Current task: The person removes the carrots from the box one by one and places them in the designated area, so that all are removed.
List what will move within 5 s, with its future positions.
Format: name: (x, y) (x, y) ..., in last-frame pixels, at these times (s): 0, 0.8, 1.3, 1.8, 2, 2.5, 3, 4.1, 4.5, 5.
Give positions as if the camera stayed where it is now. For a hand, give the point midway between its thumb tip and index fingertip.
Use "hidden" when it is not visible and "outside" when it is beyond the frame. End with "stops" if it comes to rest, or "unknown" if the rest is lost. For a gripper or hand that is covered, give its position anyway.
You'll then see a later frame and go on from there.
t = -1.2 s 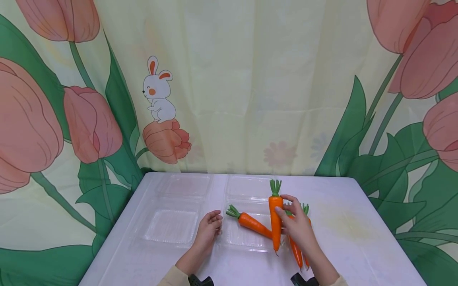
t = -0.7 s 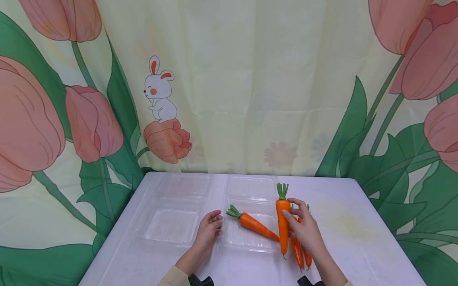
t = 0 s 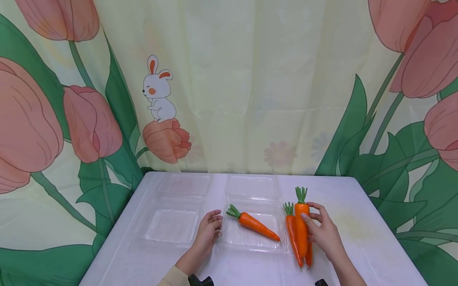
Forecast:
orange toy carrot: (302, 223) (314, 227) (318, 229) (320, 232) (320, 232) (316, 233) stops
right hand: (308, 210) (321, 214) (324, 216) (326, 221) (326, 222) (325, 222) (326, 219) (305, 210) (290, 209) (276, 211)

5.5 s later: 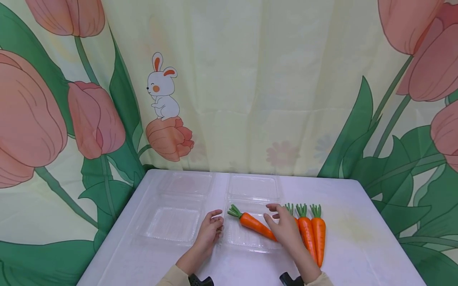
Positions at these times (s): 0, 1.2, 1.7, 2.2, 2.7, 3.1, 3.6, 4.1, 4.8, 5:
orange toy carrot: (254, 224) (254, 224) (254, 225) (254, 224) (254, 222) (254, 220) (255, 215) (260, 211) (264, 209) (265, 209)
right hand: (268, 213) (256, 223) (258, 227) (259, 226) (260, 224) (260, 222) (261, 219) (266, 214) (270, 212) (271, 212)

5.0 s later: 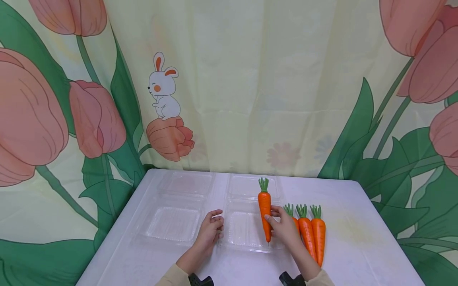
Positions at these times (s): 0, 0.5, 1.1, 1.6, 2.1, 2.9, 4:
orange toy carrot: (266, 210) (270, 211) (277, 213) (286, 215) (295, 218) (308, 220) (331, 232)
right hand: (271, 213) (275, 213) (283, 216) (291, 217) (302, 219) (315, 222) (339, 237)

